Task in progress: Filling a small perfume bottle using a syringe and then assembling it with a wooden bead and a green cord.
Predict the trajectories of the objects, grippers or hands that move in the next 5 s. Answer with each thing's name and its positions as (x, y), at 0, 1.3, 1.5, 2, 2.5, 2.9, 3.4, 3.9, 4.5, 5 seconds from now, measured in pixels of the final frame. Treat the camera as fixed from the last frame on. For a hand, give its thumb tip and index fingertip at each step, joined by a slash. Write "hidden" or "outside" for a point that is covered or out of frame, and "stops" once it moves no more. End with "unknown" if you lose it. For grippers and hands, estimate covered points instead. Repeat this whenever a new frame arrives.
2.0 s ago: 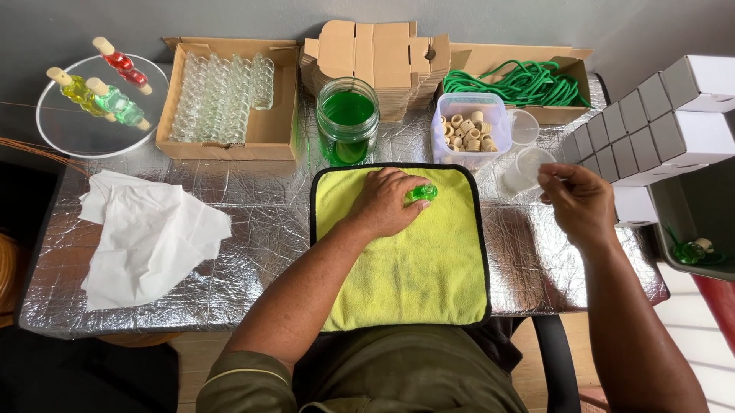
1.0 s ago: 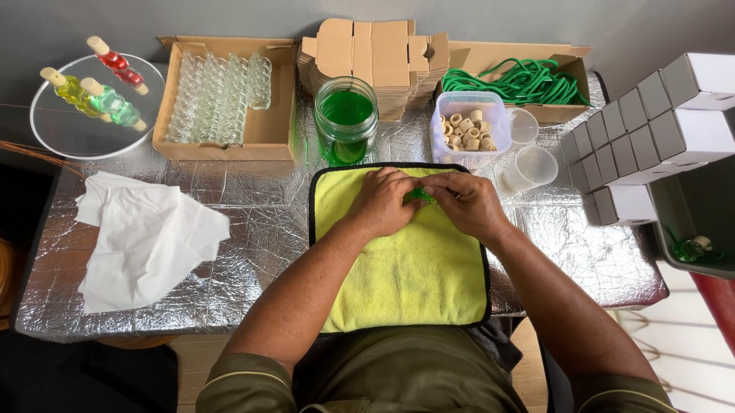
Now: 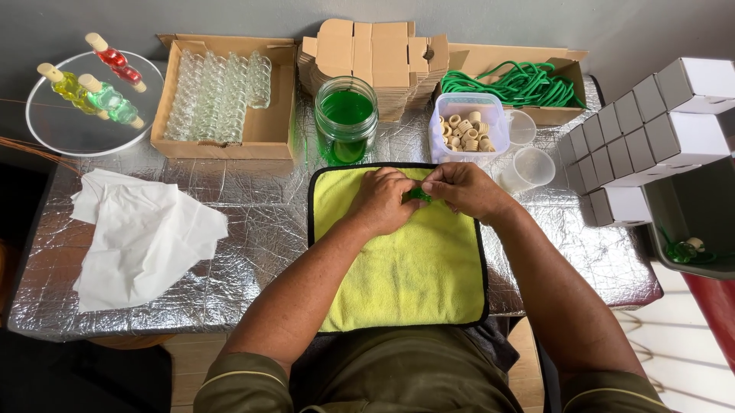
small glass bottle of green liquid: (418, 194) (423, 190) (420, 195) (407, 189) (399, 172) (371, 137) (313, 64) (445, 119) (440, 192) (367, 79)
left hand: (425, 201)/(419, 190) (426, 185)/(418, 189) (431, 177)/(421, 190) (413, 167)/(425, 188) (391, 149)/(421, 162) (440, 197)/(453, 212) (266, 63)/(322, 31) (424, 122)/(444, 148) (468, 198)/(447, 213) (352, 58)/(395, 64)
right hand: (425, 187)/(425, 187) (412, 205)/(422, 182) (411, 207)/(421, 191) (434, 193)/(433, 171) (434, 187)/(429, 171) (429, 192)/(424, 179) (422, 199)/(424, 185) (421, 201)/(421, 192) (428, 203)/(428, 194) (421, 198)/(420, 190)

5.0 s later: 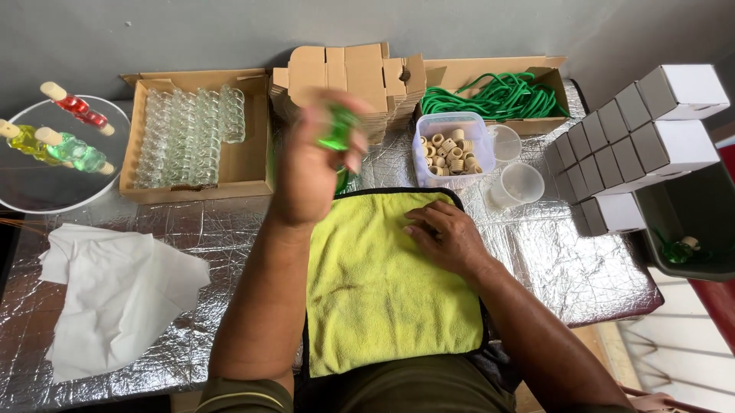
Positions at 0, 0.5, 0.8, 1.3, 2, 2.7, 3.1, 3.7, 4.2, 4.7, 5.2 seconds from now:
small glass bottle of green liquid: (338, 127) (333, 123) (345, 125) (316, 113) (376, 179) (423, 229) (273, 117) (396, 151) (342, 135) (279, 118) (420, 228)
left hand: (319, 110)/(366, 107) (290, 118)/(349, 89) (319, 107)/(367, 99) (273, 111)/(328, 81) (440, 180)/(457, 175) (455, 239)/(445, 250) (242, 118)/(292, 91) (389, 156)/(410, 166) (432, 216)/(436, 224) (239, 125)/(288, 86) (447, 239)/(438, 247)
right hand: (409, 227)/(408, 219) (411, 227)/(407, 218) (408, 228)/(406, 218) (409, 228)/(410, 214) (410, 227)/(412, 219) (411, 232)/(415, 223) (409, 227)/(410, 214) (408, 226)/(409, 219) (414, 226)/(427, 232) (409, 227)/(411, 214) (416, 233)/(420, 226)

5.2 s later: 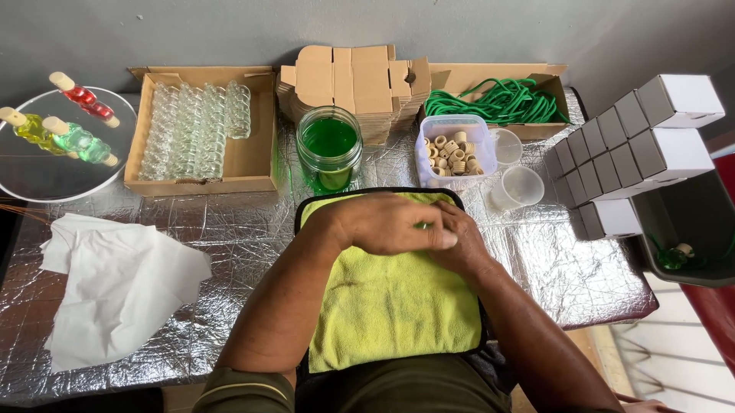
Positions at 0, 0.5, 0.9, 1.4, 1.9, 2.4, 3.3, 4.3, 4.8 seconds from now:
small glass bottle of green liquid: (423, 225) (326, 117) (350, 133) (377, 151) (305, 111) (348, 149) (413, 208) (357, 129) (399, 213)
left hand: (450, 235)/(440, 244) (294, 105)/(336, 79) (438, 193)/(446, 199) (374, 133)/(403, 140) (267, 108)/(317, 78) (434, 230)/(429, 237) (444, 223)/(434, 231) (339, 122)/(383, 104) (425, 233)/(434, 229)

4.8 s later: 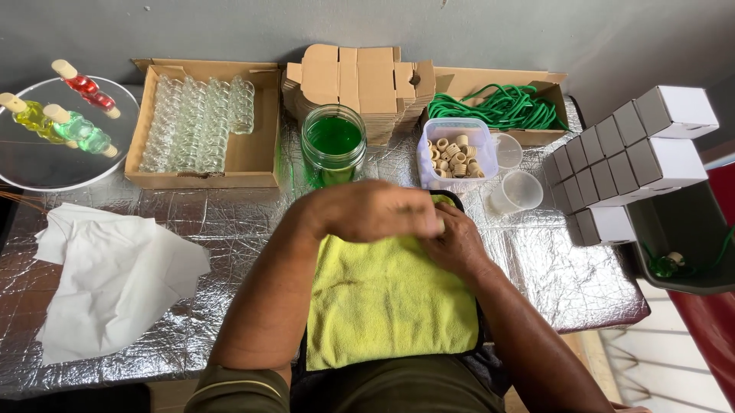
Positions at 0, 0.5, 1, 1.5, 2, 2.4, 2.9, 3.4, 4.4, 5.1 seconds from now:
small glass bottle of green liquid: (404, 210) (287, 96) (410, 200) (330, 105) (407, 147) (372, 129) (361, 121) hidden hidden (410, 214)
left hand: (430, 229)/(438, 227) (242, 95)/(290, 57) (442, 211)/(445, 216) (309, 91)/(348, 87) (403, 145)/(427, 142) (365, 107)/(401, 112) (341, 107)/(385, 99) (435, 222)/(448, 222) (433, 199)/(446, 215) (438, 225)/(441, 236)

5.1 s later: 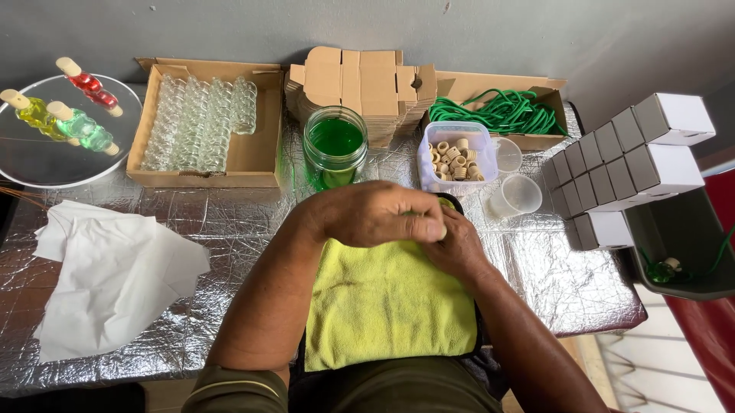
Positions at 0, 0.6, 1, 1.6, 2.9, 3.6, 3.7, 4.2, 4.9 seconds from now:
small glass bottle of green liquid: (410, 215) (379, 136) hidden hidden (314, 105) (291, 101) (289, 101) (384, 143) hidden
left hand: (438, 225)/(441, 237) (375, 115)/(407, 121) (418, 170)/(442, 169) (423, 195)/(441, 204) (282, 92)/(326, 86) (249, 91)/(301, 64) (249, 90)/(300, 62) (376, 134)/(413, 132) (409, 174)/(420, 194)
right hand: (417, 229)/(421, 228) (411, 226)/(412, 217) stops

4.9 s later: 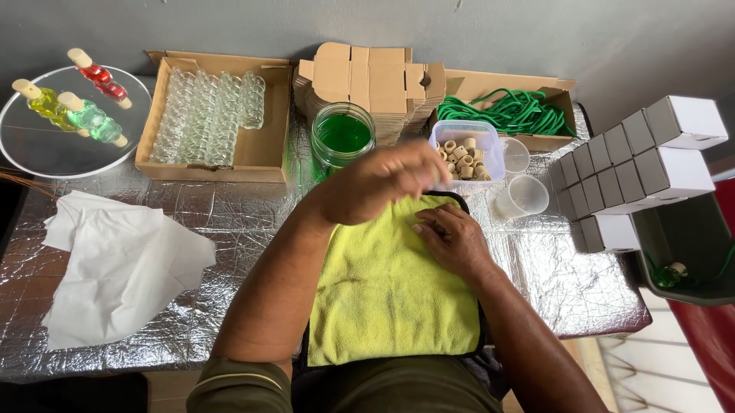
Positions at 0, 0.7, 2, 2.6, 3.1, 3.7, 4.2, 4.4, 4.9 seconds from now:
small glass bottle of green liquid: hidden hidden (287, 91) (355, 114) (405, 163) (285, 92) (328, 126) (343, 138) (375, 164)
left hand: (418, 172)/(428, 192) (437, 188)/(461, 196) (244, 77)/(305, 64) (335, 93)/(380, 101) (407, 141)/(430, 157) (236, 85)/(292, 53) (447, 248)/(444, 256) (448, 224)/(453, 234) (363, 143)/(398, 149)
right hand: (417, 227)/(419, 215) (414, 228)/(423, 221) (417, 227)/(418, 215) (417, 227)/(419, 215) (415, 227)/(417, 217) (418, 225)/(415, 214) (428, 236)/(429, 228) (422, 227)/(426, 226) (416, 235)/(415, 225)

